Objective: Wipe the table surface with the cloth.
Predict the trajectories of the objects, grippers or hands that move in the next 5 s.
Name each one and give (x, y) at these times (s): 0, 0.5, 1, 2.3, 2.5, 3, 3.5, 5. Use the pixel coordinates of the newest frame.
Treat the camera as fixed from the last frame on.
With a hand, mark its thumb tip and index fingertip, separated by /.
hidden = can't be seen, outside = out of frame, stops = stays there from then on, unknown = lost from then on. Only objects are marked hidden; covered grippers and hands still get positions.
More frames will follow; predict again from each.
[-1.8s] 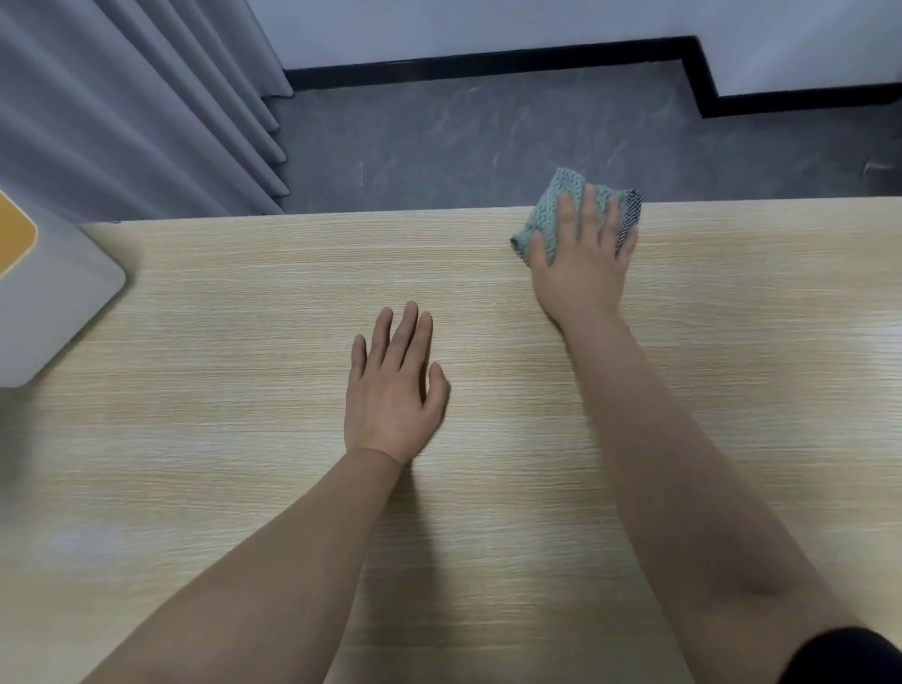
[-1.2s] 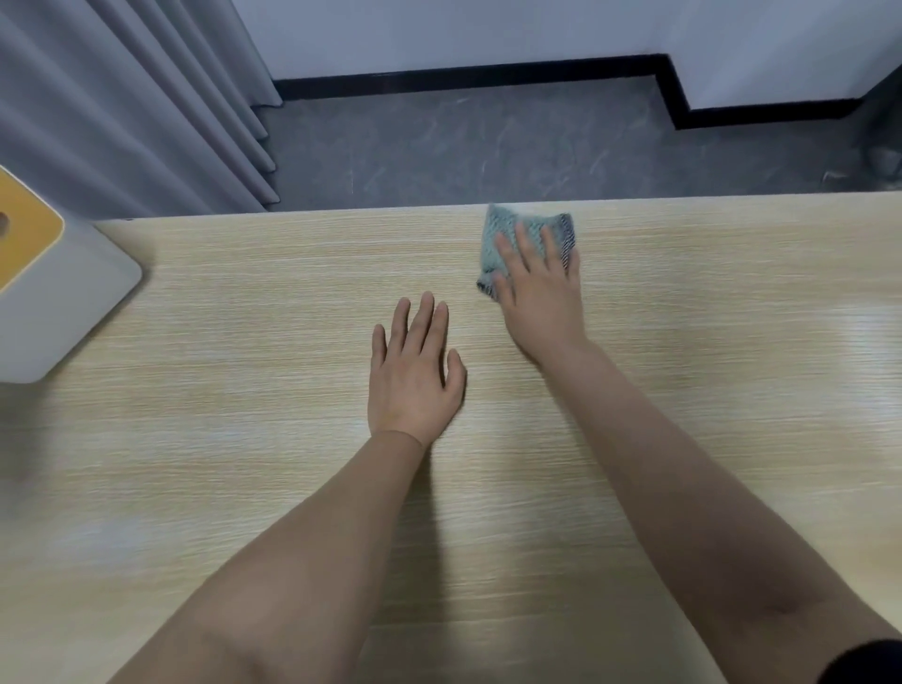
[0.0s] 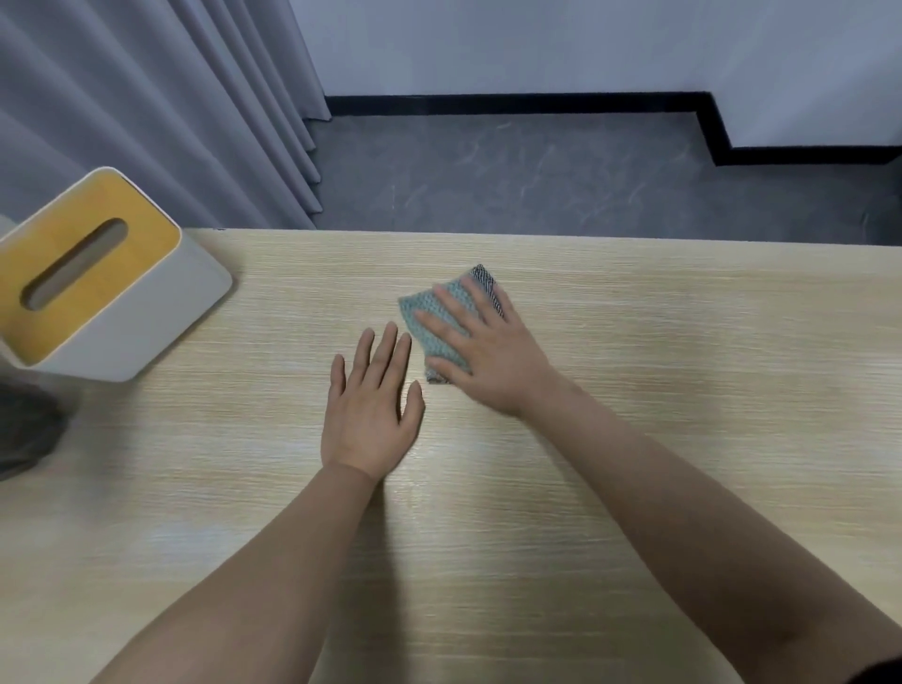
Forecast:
teal cleaning cloth: (451, 322) (450, 314) (472, 298) (454, 427) (488, 398) (451, 442) (456, 467) (545, 487)
left hand: (415, 381)/(402, 331) (414, 382)/(401, 331) (414, 382)/(402, 332) (385, 469)/(388, 406) (382, 473)/(382, 407) (381, 481)/(385, 414) (379, 513)/(381, 435) (360, 602)/(371, 504)
right hand: (428, 357)/(419, 306) (419, 347)/(416, 296) (439, 324)/(442, 274) (416, 462)/(429, 397) (457, 436)/(462, 365) (425, 489)/(420, 417) (413, 506)/(430, 432) (502, 508)/(523, 441)

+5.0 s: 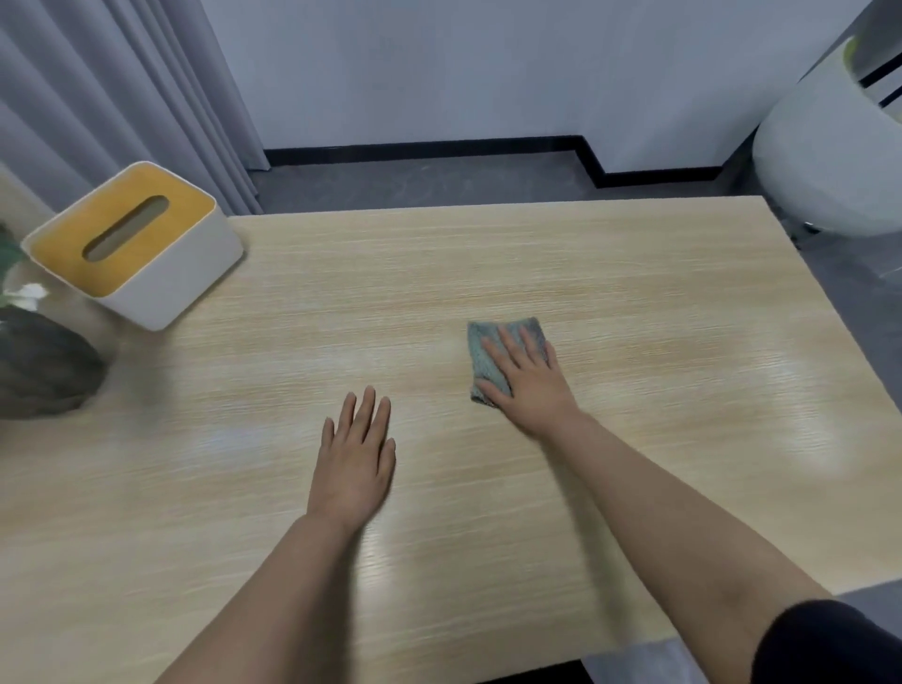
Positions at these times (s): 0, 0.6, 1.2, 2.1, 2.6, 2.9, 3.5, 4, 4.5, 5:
teal cleaning cloth: (507, 358) (513, 350) (524, 421) (449, 497) (493, 493) (467, 550) (494, 594) (477, 630) (430, 663) (443, 635)
left hand: (390, 440)/(382, 394) (394, 455)/(381, 414) (385, 488)/(379, 443) (375, 530)/(376, 478) (371, 546)/(374, 491) (365, 575)/(373, 517) (336, 648)/(352, 579) (336, 683)/(344, 617) outside/(342, 626) (420, 611)/(402, 572)
right hand: (480, 378)/(487, 333) (483, 368)/(494, 327) (487, 439)/(506, 390) (424, 537)/(424, 482) (459, 531)/(465, 455) (449, 594)/(441, 527) (481, 633)/(470, 563) (468, 680)/(457, 613) outside/(399, 626) (457, 585)/(460, 556)

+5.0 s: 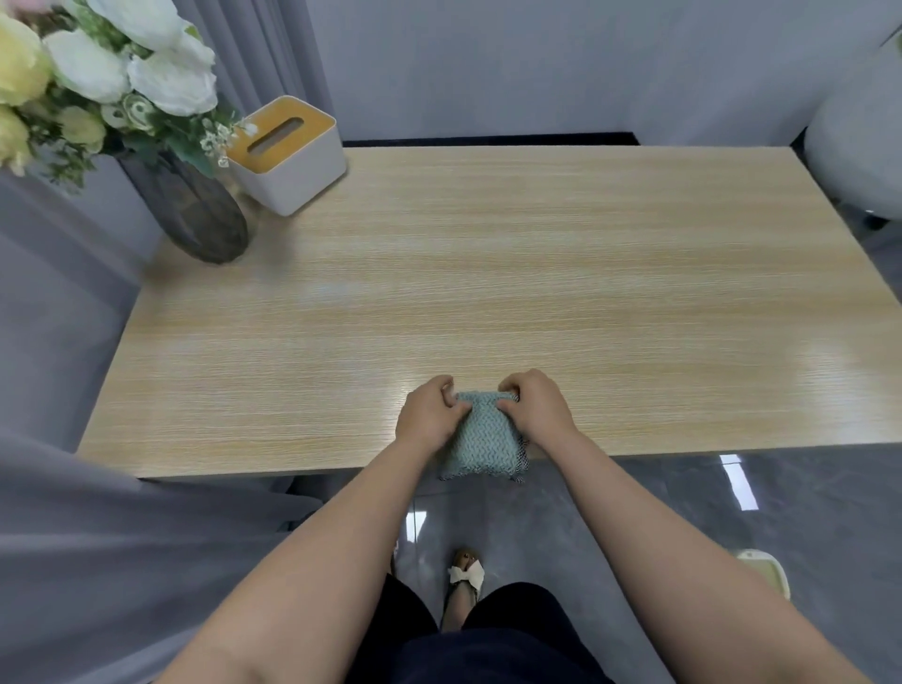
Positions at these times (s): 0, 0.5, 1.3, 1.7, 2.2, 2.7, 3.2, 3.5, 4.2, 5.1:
teal cleaning cloth: (485, 433) (437, 369) (429, 402) (404, 420) (441, 378) (481, 347) (453, 334) (409, 343) (374, 341) (455, 248)
left hand: (469, 403)/(456, 384) (405, 371)/(411, 362) (350, 419)/(350, 383) (345, 426)/(347, 387) (344, 430)/(346, 392) (343, 430)/(347, 408) (318, 412)/(325, 397) (330, 357)/(334, 328) (332, 325)/(337, 302) (337, 277)/(340, 257)
right hand: (498, 400)/(500, 385) (462, 370)/(455, 361) (407, 422)/(408, 375) (370, 447)/(377, 400) (404, 396)/(423, 354) (449, 359)/(471, 324) (424, 346)/(443, 309) (372, 355)/(398, 321) (349, 363)/(354, 330) (423, 258)/(442, 232)

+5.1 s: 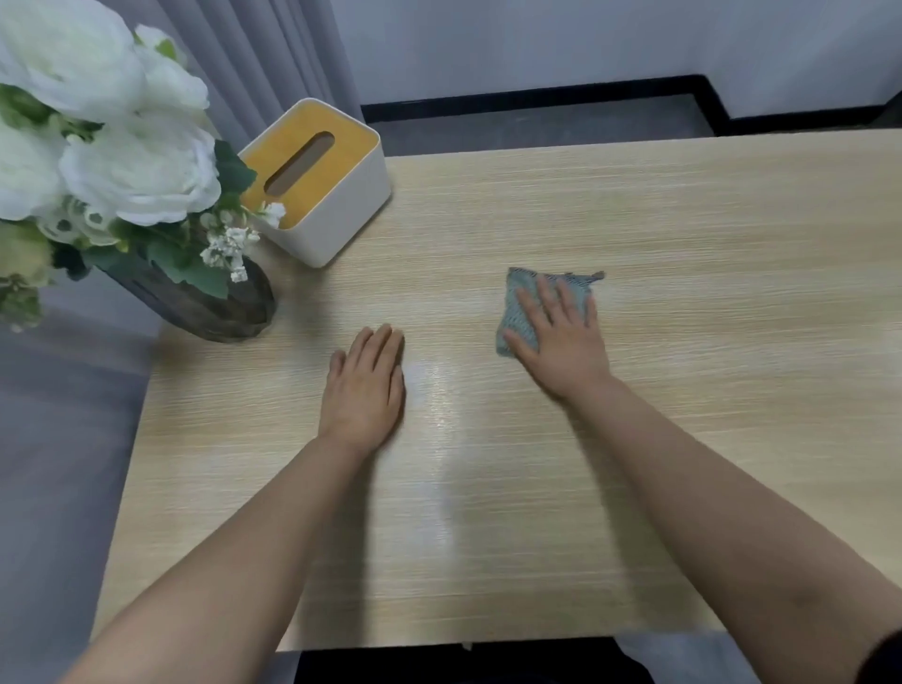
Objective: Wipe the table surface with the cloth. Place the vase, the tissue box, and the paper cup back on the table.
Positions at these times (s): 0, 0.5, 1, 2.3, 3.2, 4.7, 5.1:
teal cleaning cloth: (545, 312) (520, 311) (483, 314) (503, 212) (502, 185) (513, 279) (509, 333)
left hand: (395, 363)/(395, 328) (411, 348)/(405, 310) (414, 347)/(408, 314) (408, 252)/(406, 218) (409, 249)/(407, 216) (410, 252)/(407, 222) (405, 318)/(400, 284)
right hand: (505, 328)/(524, 285) (488, 333)/(496, 285) (456, 341)/(457, 287) (466, 230)/(481, 192) (469, 199)/(480, 163) (475, 292)/(490, 249) (463, 349)/(491, 297)

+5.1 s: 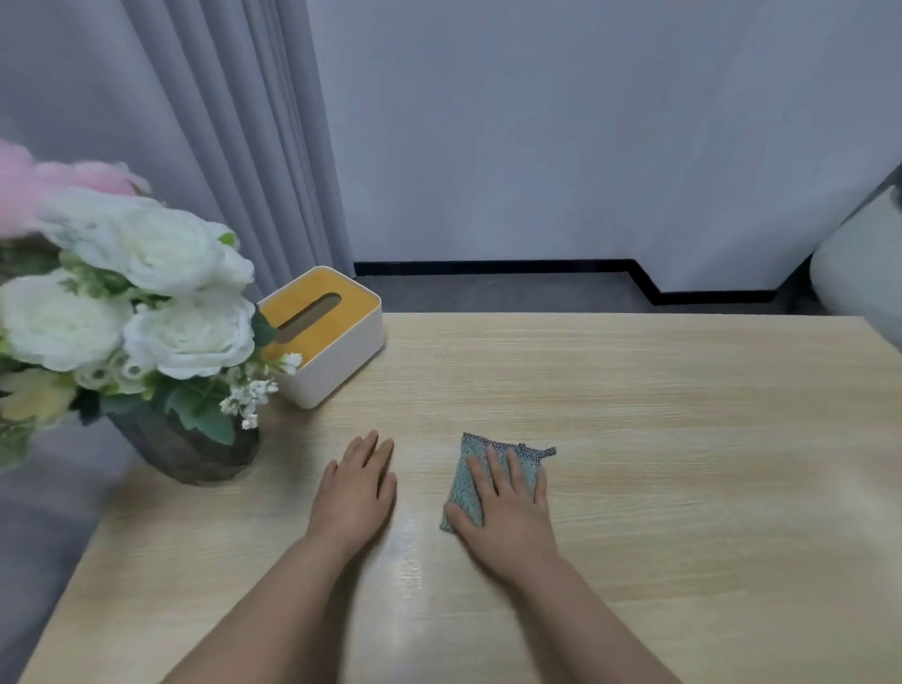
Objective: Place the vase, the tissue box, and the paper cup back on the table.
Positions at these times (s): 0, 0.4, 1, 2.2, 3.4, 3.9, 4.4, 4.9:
glass vase with flowers: (148, 360) (148, 360) (163, 332) (621, 306) outside outside stops
left hand: (390, 464)/(387, 428) (260, 505)/(247, 480) (211, 459)/(148, 403) (638, 455)/(581, 393) outside/(863, 440) (746, 495)/(699, 412) (433, 376)/(404, 317) (285, 371)/(243, 335)
right hand: (449, 499)/(475, 444) (308, 508)/(341, 447) (145, 453)/(207, 386) (617, 426)/(642, 380) outside (839, 523)/(893, 505) (524, 381)/(555, 343) (364, 332)/(393, 304)

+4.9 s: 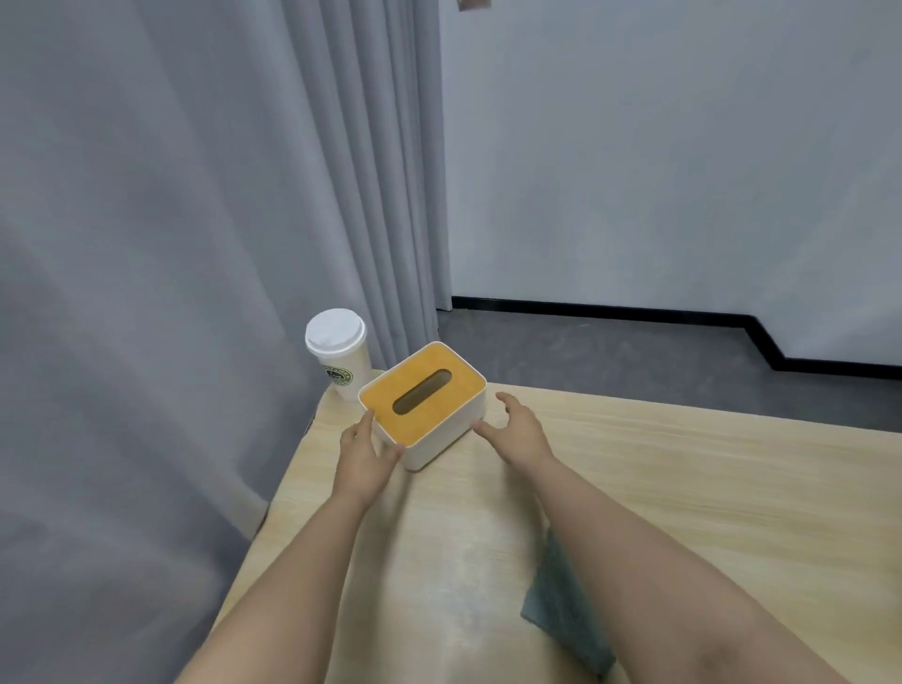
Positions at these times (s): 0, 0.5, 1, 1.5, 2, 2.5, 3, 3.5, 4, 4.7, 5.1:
white tissue box with yellow lid: (426, 403) (426, 399) (597, 415) (750, 498) (741, 506) stops
white lidded paper cup: (341, 354) (341, 354) (341, 354) (341, 354) (341, 354) (341, 354) (341, 354) (376, 355) (545, 415) outside outside
left hand: (403, 445)/(373, 406) (406, 416)/(372, 395) (565, 439)/(545, 399) (718, 520)/(694, 464) (702, 506)/(638, 451) (477, 450)/(439, 420) (347, 402)/(307, 370) (373, 394)/(351, 348) (522, 457)/(521, 400) (899, 647)/outside outside
right hand: (472, 420)/(498, 391) (453, 397)/(484, 371) (634, 423)/(671, 397) (803, 516)/(855, 494) (785, 504)/(840, 480) (544, 412)/(572, 377) (350, 375)/(380, 339) (366, 364)/(393, 333) (543, 426)/(575, 388) outside outside

